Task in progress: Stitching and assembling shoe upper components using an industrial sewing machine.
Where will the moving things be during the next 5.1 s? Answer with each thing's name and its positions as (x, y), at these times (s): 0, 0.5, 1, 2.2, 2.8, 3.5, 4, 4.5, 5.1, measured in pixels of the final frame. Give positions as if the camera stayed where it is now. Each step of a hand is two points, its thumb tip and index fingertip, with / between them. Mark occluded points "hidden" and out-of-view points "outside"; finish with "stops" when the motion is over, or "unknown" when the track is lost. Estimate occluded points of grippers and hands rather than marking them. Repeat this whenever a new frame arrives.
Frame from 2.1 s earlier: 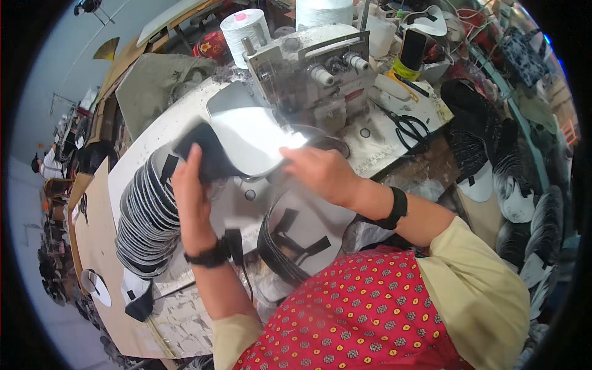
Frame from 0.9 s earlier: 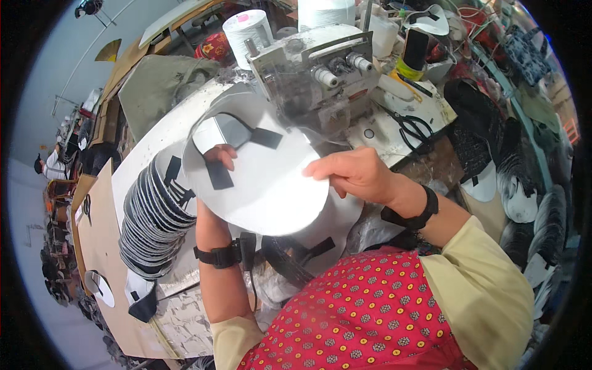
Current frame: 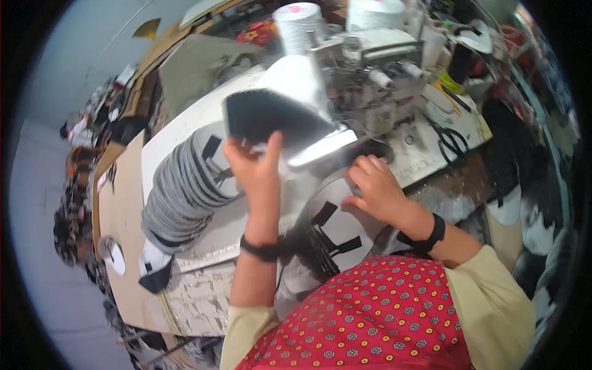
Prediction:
black and white shoe upper: (276, 106) (225, 143) (231, 147) (231, 147) (231, 147) (231, 147) hidden hidden hidden
black and white shoe upper: (340, 224) (364, 205) (293, 139) (329, 83) (300, 127) (283, 110) (217, 149) (223, 162) (223, 162)
black and white shoe upper: hidden (335, 227) (335, 227) (335, 227) (335, 227) (335, 227) (335, 227) (367, 190) (296, 121)
left hand: (280, 139)/(259, 133) (237, 178)/(241, 169) (233, 138)/(253, 116) (295, 149)/(284, 112) (226, 130)/(248, 121) (279, 143)/(253, 137) (247, 172)/(256, 149) (227, 206)/(228, 185) (256, 110)/(262, 110)
right hand: (351, 195)/(356, 181) (419, 171)/(420, 158) (346, 138)/(338, 134) (343, 152)/(338, 142) (351, 165)/(348, 157) (340, 191)/(343, 177) (337, 212)/(326, 190) (390, 152)/(388, 145) (344, 146)/(340, 142)

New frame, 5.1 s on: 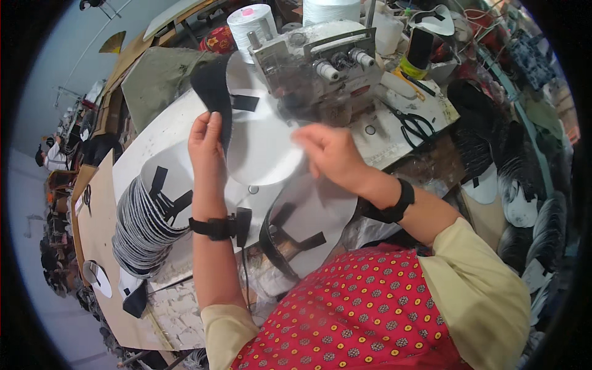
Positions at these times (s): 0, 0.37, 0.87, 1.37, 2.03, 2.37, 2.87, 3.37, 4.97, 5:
black and white shoe upper: (250, 125) (251, 153) (266, 123) (286, 162) (251, 149) (243, 130) (194, 123) (179, 170) stops
black and white shoe upper: (305, 225) (305, 225) (305, 225) (305, 225) (305, 225) (305, 225) (305, 225) (315, 192) (262, 100) (263, 96)
left hand: (209, 118)/(216, 117) (233, 191)/(251, 198) (243, 175)/(241, 164) (250, 146)/(252, 142) (216, 162)/(230, 174) (268, 168)/(268, 169) (190, 156)/(197, 139) (196, 202)/(194, 179) (238, 150)/(218, 121) (245, 153)/(226, 119)
right hand: (300, 144)/(296, 140) (308, 151)/(305, 135) (301, 171)/(302, 160) (318, 159)/(309, 151) (301, 150)/(297, 133) (315, 162)/(317, 147) (316, 200)/(304, 191) (356, 132)/(356, 119) (287, 141)/(285, 129) (292, 144)/(289, 132)

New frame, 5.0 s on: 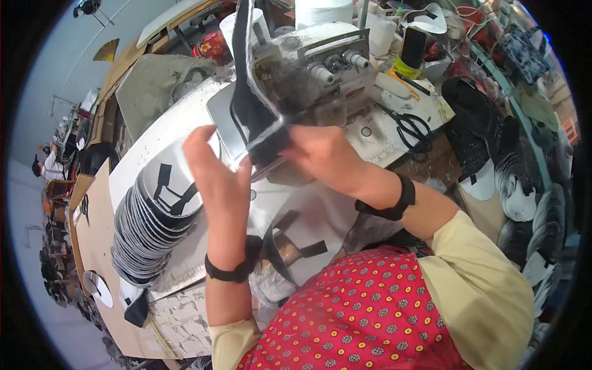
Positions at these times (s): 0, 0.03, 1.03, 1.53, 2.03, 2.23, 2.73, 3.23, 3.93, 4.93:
black and white shoe upper: (257, 106) (258, 102) (251, 156) (204, 114) (172, 174) stops
black and white shoe upper: (307, 231) (307, 231) (307, 231) (307, 231) (301, 203) (263, 160) (236, 150) (241, 134) (259, 169) (221, 119)
left hand: (234, 157)/(214, 128) (241, 159)/(222, 126) (220, 182)/(241, 193) (222, 134)/(185, 126) (202, 204)/(200, 191) (219, 178)/(218, 170) (200, 158)/(213, 164) (251, 185)/(257, 168) (215, 154)/(231, 154) (230, 148)/(210, 144)
right hand: (284, 146)/(281, 134) (289, 149)/(285, 137) (303, 155)/(299, 136) (317, 205)/(311, 196) (332, 145)/(319, 131) (304, 139)/(293, 137) (296, 164)/(292, 144) (301, 166)/(301, 157) (318, 171)/(309, 162) (323, 170)/(329, 169)

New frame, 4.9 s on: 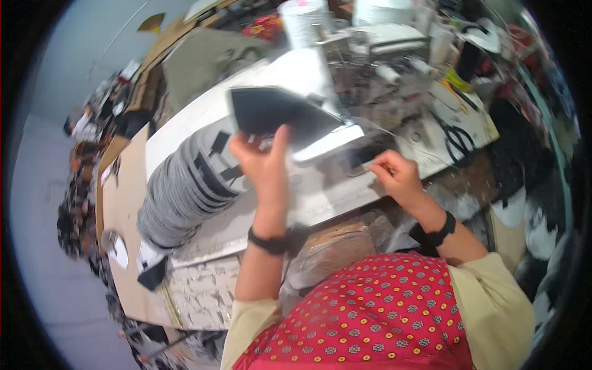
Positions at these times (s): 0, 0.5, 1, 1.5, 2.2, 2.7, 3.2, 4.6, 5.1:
black and white shoe upper: (279, 100) (230, 156) (215, 155) stops
nested stack of black and white shoe uppers: (511, 190) (511, 190) (511, 190) (515, 188) (475, 213) (351, 234) (337, 237) stops
black and white shoe upper: hidden hidden hidden hidden hidden (385, 234) (356, 239) (324, 144) (345, 96)
left hand: (287, 129)/(265, 123) (241, 181)/(247, 161) (263, 195)/(249, 183) (336, 237)/(337, 214) (424, 231)/(415, 189) (288, 245)/(297, 227) (306, 219)/(304, 198) (318, 172)/(327, 172) (287, 136)/(279, 113)
right hand: (371, 167)/(376, 167) (358, 181)/(359, 176) (515, 186)/(515, 187) (516, 177)/(514, 174) (439, 260)/(443, 237) (371, 211)/(366, 177) (353, 202)/(346, 191) (353, 144)/(354, 135) (343, 142)/(357, 139)

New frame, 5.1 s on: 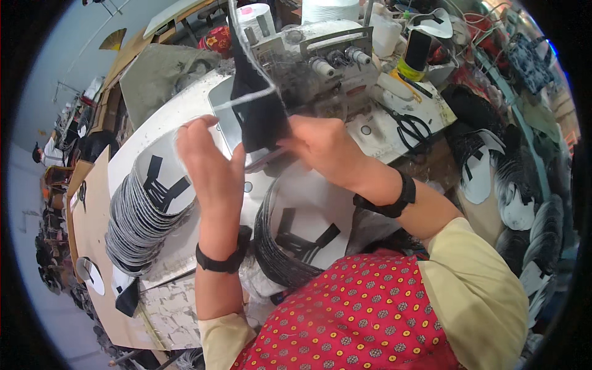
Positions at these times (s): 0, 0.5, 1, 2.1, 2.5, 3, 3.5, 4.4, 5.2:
black and white shoe upper: (257, 92) (248, 138) (236, 128) (165, 170) (174, 169) stops
black and white shoe upper: (307, 219) (307, 219) (307, 219) (307, 219) (332, 192) (252, 131) (248, 147) (278, 156) (249, 145)
left hand: (229, 144)/(218, 122) (208, 134)/(215, 127) (195, 136)/(200, 142) (199, 185)/(202, 163) (204, 198)/(200, 180) (195, 126)/(212, 114) (229, 176)/(247, 183) (242, 155)/(245, 134) (232, 182)/(260, 197)
right hand: (283, 143)/(297, 138) (314, 179)/(306, 172) (297, 149)/(293, 136) (304, 202)/(287, 184) (358, 155)/(362, 142) (294, 127)/(289, 126) (298, 148)/(297, 134) (311, 162)/(302, 151) (306, 148)/(308, 132)

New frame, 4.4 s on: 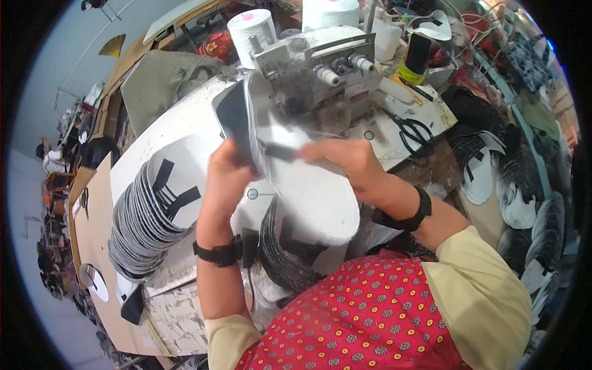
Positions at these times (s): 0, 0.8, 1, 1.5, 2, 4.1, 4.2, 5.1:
black and white shoe upper: (285, 165) (257, 154) (240, 132) (189, 131) (177, 175) stops
black and white shoe upper: (305, 245) (305, 245) (305, 245) (305, 245) (321, 189) (250, 141) (243, 136) (226, 98)
left hand: (247, 163)/(250, 142) (238, 190)/(266, 204) (249, 160)/(243, 156) (197, 162)/(205, 142) (250, 215)/(248, 209) (194, 144)/(212, 137) (191, 143)/(209, 134) (238, 139)/(233, 113)
right hand: (317, 169)/(308, 158) (311, 155)/(313, 139) (305, 187)/(300, 176) (303, 209)/(286, 188) (347, 135)/(342, 131) (313, 178)/(309, 172) (311, 174)/(306, 166) (301, 201)/(291, 192)

